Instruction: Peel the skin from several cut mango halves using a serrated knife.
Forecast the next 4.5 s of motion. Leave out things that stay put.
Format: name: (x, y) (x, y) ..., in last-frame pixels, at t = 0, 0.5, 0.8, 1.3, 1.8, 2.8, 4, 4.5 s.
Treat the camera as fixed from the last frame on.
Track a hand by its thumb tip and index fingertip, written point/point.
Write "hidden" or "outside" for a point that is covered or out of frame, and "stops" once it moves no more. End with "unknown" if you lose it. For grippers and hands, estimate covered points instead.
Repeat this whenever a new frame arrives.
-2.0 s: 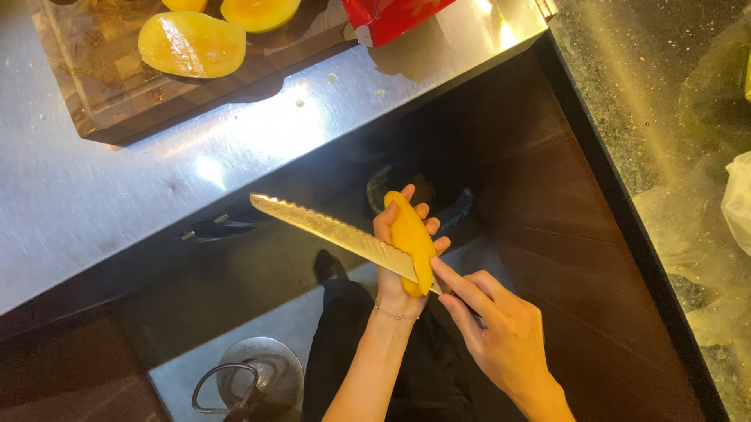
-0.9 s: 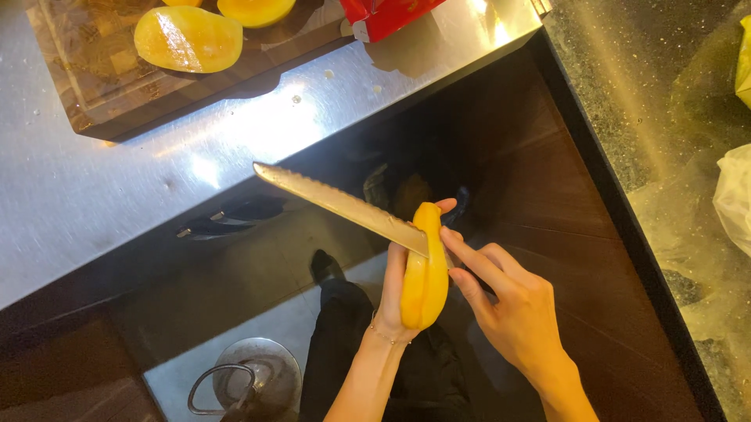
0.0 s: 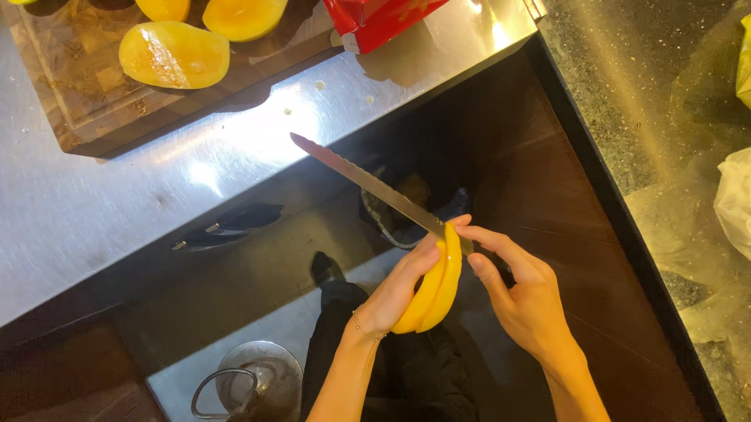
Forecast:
long serrated knife: (393, 199) (444, 180) (446, 199) (348, 252) (349, 244) (354, 255) (368, 231) (387, 210)
yellow mango half: (427, 287) (386, 271) (373, 254) (395, 247) (397, 245) (409, 258) (422, 285) (428, 286)
left hand: (437, 248)/(465, 222) (398, 255)/(405, 228) (352, 222)/(371, 220) (360, 224)/(378, 228) (361, 223)/(380, 215) (382, 209)/(426, 198) (403, 224)/(459, 225) (417, 232)/(464, 228)
right hand: (470, 256)/(465, 228) (496, 250)/(494, 234) (497, 268)/(509, 248) (420, 302)/(420, 261) (425, 299)/(423, 260) (443, 303)/(436, 261) (454, 281)/(448, 239) (460, 262)/(456, 232)

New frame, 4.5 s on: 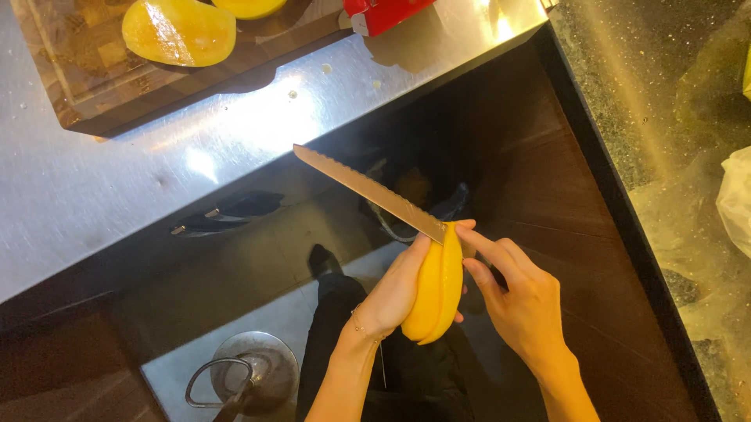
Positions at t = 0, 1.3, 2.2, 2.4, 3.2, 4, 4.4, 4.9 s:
long serrated knife: (393, 204) (338, 250) (348, 243) (345, 252) (358, 242) (366, 237) (386, 217) (441, 237)
yellow mango half: (433, 284) (398, 239) (404, 241) (402, 242) (408, 267) (412, 284) (421, 292) (469, 319)
left hand: (424, 228)/(471, 226) (365, 223)/(385, 213) (376, 210)/(402, 192) (376, 202)/(406, 185) (396, 212)/(437, 205) (404, 224)/(448, 221) (414, 226)/(460, 228) (467, 282)/(489, 273)
right hand: (467, 260)/(464, 229) (415, 300)/(419, 255) (438, 296)/(441, 253) (443, 303)/(440, 257) (453, 295)/(447, 251) (455, 293)/(449, 244) (463, 281)/(461, 250) (520, 313)/(527, 280)

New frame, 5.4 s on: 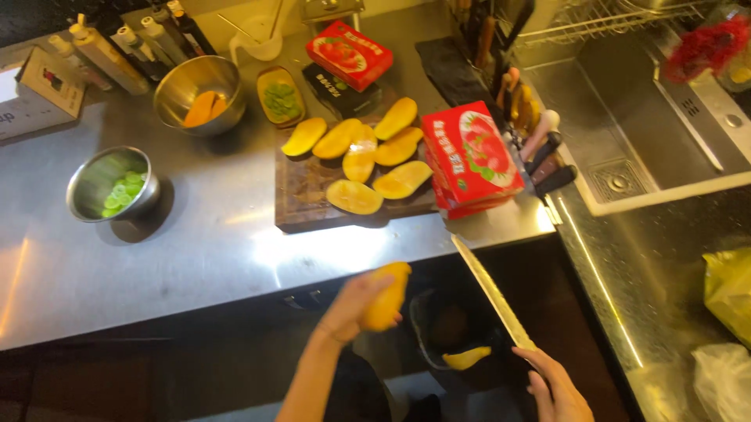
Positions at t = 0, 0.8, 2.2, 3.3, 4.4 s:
long serrated knife: (498, 302) (478, 233) (420, 302) (418, 289) (414, 290)
yellow mango half: (385, 297) (232, 99) hidden hidden hidden
yellow mango half: (304, 136) (304, 136) (457, 315) (456, 310) (457, 320)
left hand: (390, 280)/(398, 280) (307, 133)/(302, 109) (447, 291)/(461, 304) (444, 283)/(456, 280) (448, 288)/(463, 285)
right hand: (531, 375)/(522, 352) (461, 284)/(492, 275) (470, 359)/(477, 331) (471, 345)/(476, 317) (472, 347)/(473, 317)

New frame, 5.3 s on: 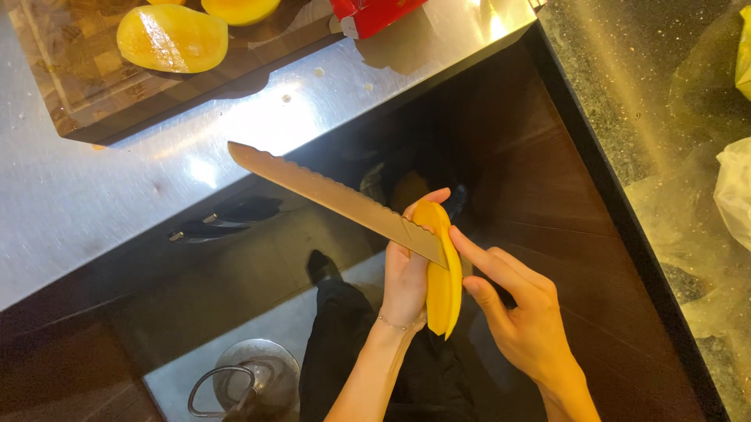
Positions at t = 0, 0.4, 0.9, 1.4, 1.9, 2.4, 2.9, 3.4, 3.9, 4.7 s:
long serrated knife: (356, 207) (358, 202) (371, 198) (394, 180) (457, 180) (330, 255) (336, 253) (337, 253) (339, 248) (345, 244)
yellow mango half: (439, 267) (440, 281) (437, 294) (434, 297) (387, 245) (388, 238) (396, 234) (395, 234) (400, 233) (412, 246)
left hand: (434, 231)/(445, 194) (441, 243)/(454, 202) (446, 267)/(469, 210) (463, 278)/(473, 220) (353, 207)/(382, 205) (362, 202)/(382, 184) (374, 202)/(393, 186) (368, 205)/(385, 187) (375, 203)/(392, 186) (385, 205)/(406, 193)
right hand: (462, 280)/(461, 233) (466, 276)/(464, 227) (478, 276)/(469, 233) (485, 267)/(468, 244) (493, 272)/(492, 241) (412, 309)/(408, 264) (422, 306)/(414, 267) (429, 304)/(420, 262) (430, 303)/(426, 264) (437, 295)/(435, 251)

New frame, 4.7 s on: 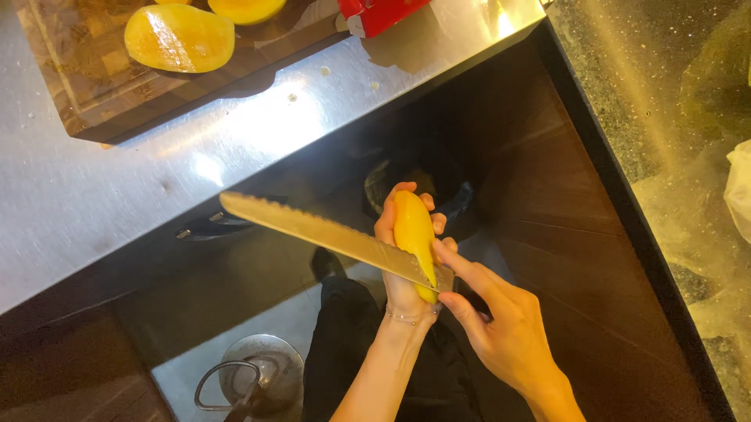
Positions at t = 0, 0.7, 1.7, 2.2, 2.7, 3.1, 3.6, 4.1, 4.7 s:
long serrated knife: (346, 241) (351, 241) (368, 208) (373, 205) (409, 185) (503, 194) (325, 309) (317, 306) (319, 289)
yellow mango half: (414, 243) (424, 254) (443, 265) (443, 271) (456, 297) (390, 257) (415, 241) (410, 236) (419, 245)
left hand: (387, 202)/(409, 189) (402, 213)/(424, 199) (424, 234)/(453, 194) (424, 241)/(462, 207) (466, 278)/(491, 225) (363, 217)/(391, 204) (364, 198)/(408, 171) (355, 194)/(396, 168) (356, 203)/(407, 164)
right hand: (440, 293)/(438, 248) (451, 291)/(446, 239) (465, 273)/(465, 230) (469, 265)/(469, 221) (502, 267)/(498, 229) (545, 285)/(542, 246) (459, 395)/(460, 333) (455, 395)/(455, 339) (463, 388)/(470, 324)

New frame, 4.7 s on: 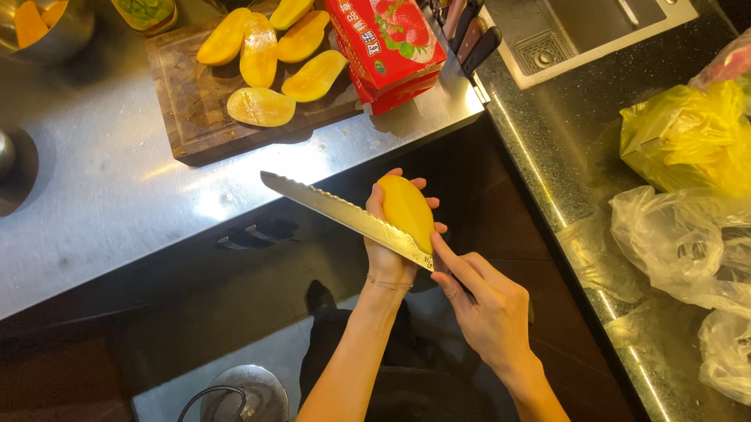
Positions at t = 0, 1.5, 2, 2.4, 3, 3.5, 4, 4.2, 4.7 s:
long serrated knife: (358, 220) (355, 221) (363, 212) (369, 204) (374, 194) (383, 187) (403, 181) (441, 176) (334, 240)
yellow mango half: (407, 215) (414, 230) (424, 235) (427, 239) (433, 260) (425, 268) (399, 262) (363, 225) (379, 193)
left hand: (374, 187)/(401, 170) (383, 194)/(415, 182) (394, 198)/(428, 185) (396, 202)/(431, 189) (409, 214)/(446, 202) (417, 217)/(452, 200) (396, 220)/(418, 208) (341, 192)/(362, 182) (351, 161)/(368, 148)
right hand: (431, 275)/(434, 234) (435, 271)/(432, 229) (442, 264)/(443, 216) (447, 257)/(448, 218) (457, 250)/(452, 206) (467, 248)/(458, 217) (471, 239)/(469, 223) (484, 239)/(481, 227) (407, 280)/(415, 226)

